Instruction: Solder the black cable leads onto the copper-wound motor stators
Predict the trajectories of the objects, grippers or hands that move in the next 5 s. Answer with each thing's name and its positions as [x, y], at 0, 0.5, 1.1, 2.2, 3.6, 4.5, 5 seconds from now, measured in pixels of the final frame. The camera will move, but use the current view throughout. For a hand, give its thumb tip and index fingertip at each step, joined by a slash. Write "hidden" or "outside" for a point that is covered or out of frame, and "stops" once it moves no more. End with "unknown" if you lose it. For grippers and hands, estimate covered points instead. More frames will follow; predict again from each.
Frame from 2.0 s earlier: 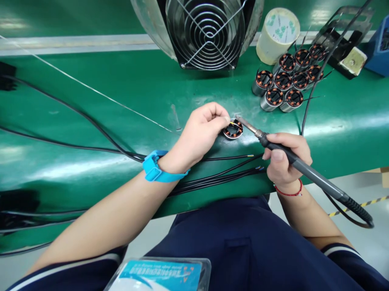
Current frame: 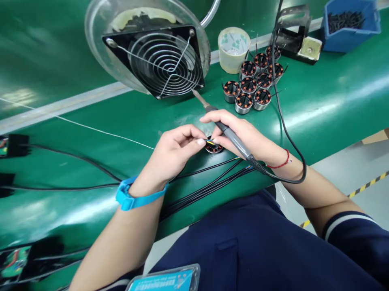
soldering iron: [227, 131] [229, 129] [239, 123] [226, 132] [224, 143] [266, 107] [277, 100]
copper-wound motor stator: [213, 146] [214, 143] [216, 137] [215, 145] [212, 162] [143, 111] [143, 111]
black cable with circuit box: [100, 167] [101, 166] [96, 167] [88, 170] [93, 172] [100, 198] [100, 198]
left hand: [210, 143]/[204, 141] [209, 140]/[200, 139] [208, 138]/[202, 139] [203, 139]/[200, 142] [202, 152]/[199, 160] unknown
right hand: [214, 139]/[200, 124] [218, 138]/[205, 116] [220, 138]/[214, 112] [213, 142]/[201, 117] [208, 155]/[196, 134] [251, 116]/[253, 97] [266, 103]/[265, 89]

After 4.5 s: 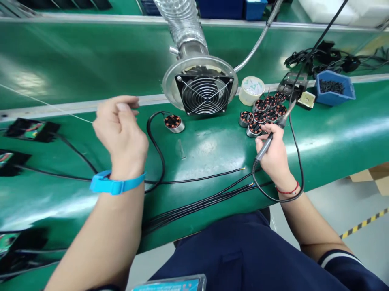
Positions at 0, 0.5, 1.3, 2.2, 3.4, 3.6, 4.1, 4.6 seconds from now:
soldering iron: [271, 136] [280, 131] [249, 148] [246, 150] [244, 152] [241, 150] [268, 148] [259, 154]
copper-wound motor stator: [254, 129] [255, 129] [227, 152] [226, 153] [227, 153] [229, 152] stops
black cable with circuit box: [85, 179] [85, 179] [85, 179] [85, 179] [85, 179] [85, 179] [125, 182] [123, 183]
right hand: [258, 141]/[262, 127] [271, 132]/[271, 122] [236, 151]/[230, 135] [231, 151]/[234, 138] [226, 163]/[232, 138] [225, 160]/[227, 139] [251, 151]/[252, 136] [235, 157]/[245, 135]

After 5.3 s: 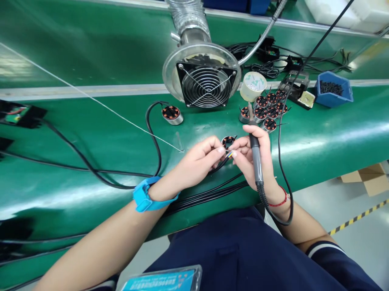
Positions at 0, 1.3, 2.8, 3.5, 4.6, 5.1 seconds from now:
soldering iron: [255, 147] [266, 175] [241, 149] [234, 141] [241, 142] [254, 143]
black cable with circuit box: [119, 172] [119, 188] [121, 190] [116, 189] [118, 194] [118, 195]
left hand: [227, 149]/[219, 158] [218, 148]/[216, 151] [215, 148]/[216, 149] [216, 146]/[212, 146] [222, 149]/[217, 148] [221, 147]/[215, 146]
right hand: [230, 154]/[244, 130] [248, 167]/[245, 163] [226, 150]/[220, 131] [225, 145]/[215, 130] [226, 147]/[225, 131] [239, 145]/[242, 124]

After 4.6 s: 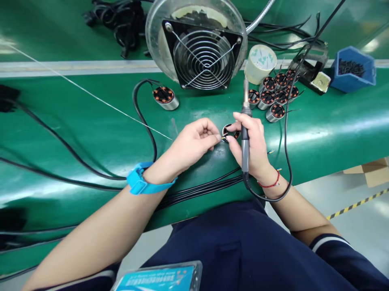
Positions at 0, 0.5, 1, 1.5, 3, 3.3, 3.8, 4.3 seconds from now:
soldering iron: [246, 131] [260, 131] [240, 139] [277, 176] [270, 177] [263, 169] [245, 140] [376, 97]
black cable with circuit box: [106, 188] [106, 188] [108, 183] [110, 183] [111, 183] [111, 183] [109, 184] [124, 184]
right hand: [229, 136]/[227, 117] [243, 134]/[247, 110] [226, 143]/[226, 118] [256, 168]/[255, 159] [251, 171]/[250, 161] [247, 164]/[246, 152] [235, 139]/[228, 119] [369, 87]/[378, 89]

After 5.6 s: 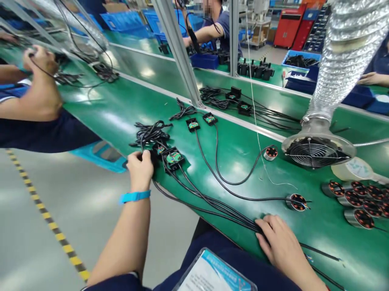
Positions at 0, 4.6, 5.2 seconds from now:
bunch of black cables with circuit boxes: [210, 206] [249, 186] [249, 186]
right hand: [261, 231]/[255, 223] [277, 256]/[274, 244] [330, 248]/[332, 229]

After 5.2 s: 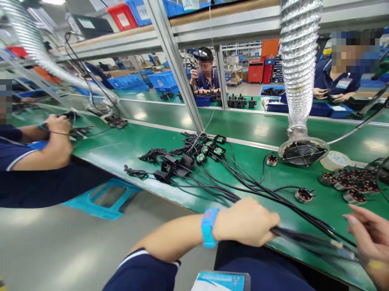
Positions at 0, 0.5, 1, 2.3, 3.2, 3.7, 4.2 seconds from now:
bunch of black cables with circuit boxes: [228, 196] [241, 205] [243, 207] [271, 206] stops
thin silver solder wire: [210, 121] [210, 121] [210, 121] [271, 147] [303, 149] stops
left hand: [274, 233]/[265, 230] [296, 255]/[292, 233] [188, 156]/[184, 156] [275, 194]/[273, 184] [281, 200]/[275, 204] [279, 187]/[274, 189] [253, 186]/[250, 189]
right hand: [336, 217]/[335, 205] [304, 245]/[302, 230] [302, 244]/[297, 233] [287, 212]/[277, 211] outside outside outside

